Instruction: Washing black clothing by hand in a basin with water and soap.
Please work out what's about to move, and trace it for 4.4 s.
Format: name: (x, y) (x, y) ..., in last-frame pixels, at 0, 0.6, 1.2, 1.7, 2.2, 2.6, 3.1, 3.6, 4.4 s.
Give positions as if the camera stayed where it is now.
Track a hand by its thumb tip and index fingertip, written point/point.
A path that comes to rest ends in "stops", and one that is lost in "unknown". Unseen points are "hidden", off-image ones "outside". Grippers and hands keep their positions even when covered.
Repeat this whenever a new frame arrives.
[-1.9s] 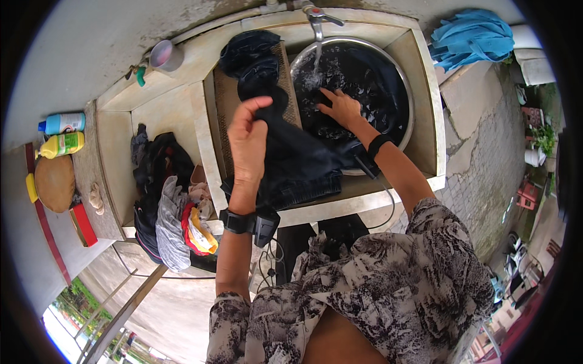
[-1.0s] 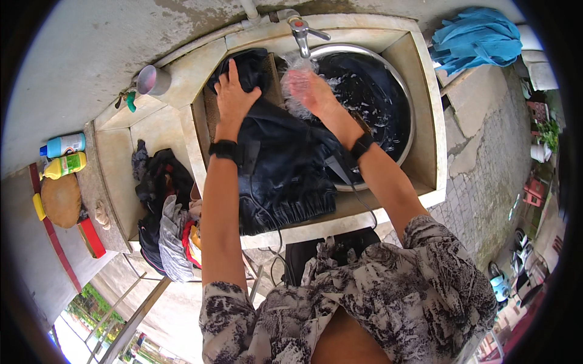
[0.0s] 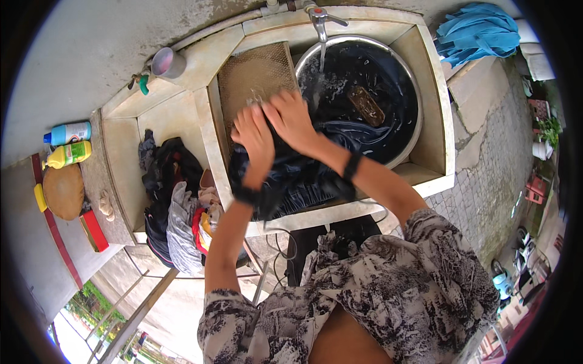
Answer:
black trousers: (296, 168) (309, 164) (292, 158) (292, 161) (294, 160) (293, 161) (297, 159) (318, 136) (316, 134)
left hand: (263, 106)/(259, 101) (286, 136)/(284, 133) (268, 101)/(264, 97) (262, 91)/(259, 90) (264, 89)/(263, 94) (267, 98)/(263, 93) (261, 102)/(252, 95) (311, 126)/(288, 99) (282, 127)/(280, 122)
right hand: (270, 106)/(274, 103) (291, 134)/(296, 129) (272, 102)/(276, 97) (268, 90)/(272, 88) (266, 88)/(272, 89) (267, 97)/(272, 97) (264, 96)/(275, 103) (317, 75)/(326, 56) (340, 69)/(350, 69)

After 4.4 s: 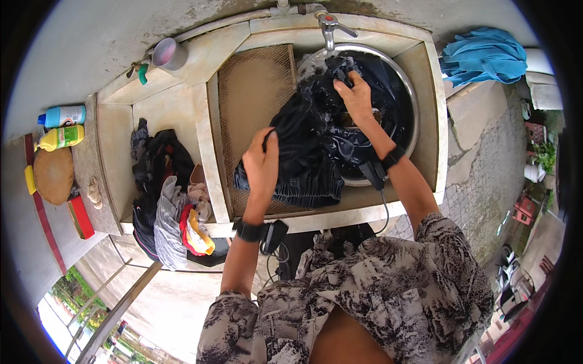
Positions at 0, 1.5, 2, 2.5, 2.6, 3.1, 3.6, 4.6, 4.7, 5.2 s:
black trousers: (305, 141) (295, 162) (288, 157) (284, 155) (284, 154) (279, 167) (253, 182) (270, 165) (276, 164) (315, 157)
brown wooden scrub brush: (351, 118) (351, 118) (351, 118) (351, 118) (351, 118) (351, 118) (343, 100) (379, 89) (377, 88) (369, 91)
left hand: (272, 133)/(270, 128) (268, 140)/(264, 137) (273, 149)/(265, 145) (252, 120)/(254, 122) (246, 118)/(249, 117) (210, 159)/(218, 149) (162, 195)/(154, 188) (359, 136)/(346, 130) (357, 148)/(347, 143) (339, 189)/(339, 177)
right hand: (333, 79)/(343, 79) (270, 134)/(275, 130) (274, 151)/(279, 141) (262, 118)/(268, 120) (267, 106)/(267, 104) (360, 76)/(363, 74) (330, 115)/(329, 90) (364, 99)/(375, 88) (364, 96)/(375, 87) (343, 107)/(367, 86)

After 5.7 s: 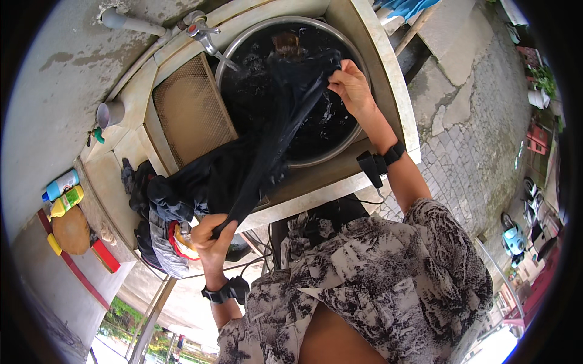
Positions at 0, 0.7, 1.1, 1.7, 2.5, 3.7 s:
black trousers: (246, 159) (245, 168) (244, 166) (230, 181) (218, 148) (197, 144)
left hand: (235, 218)/(229, 216) (261, 207)/(256, 204) (259, 204)/(254, 201) (252, 209)/(249, 209) (237, 210)/(225, 201) (192, 206)/(183, 188)
right hand: (327, 72)/(333, 62) (313, 108)/(331, 91) (333, 106)/(339, 101) (303, 29)/(300, 20) (282, 139)/(269, 117) (254, 187)/(228, 180)

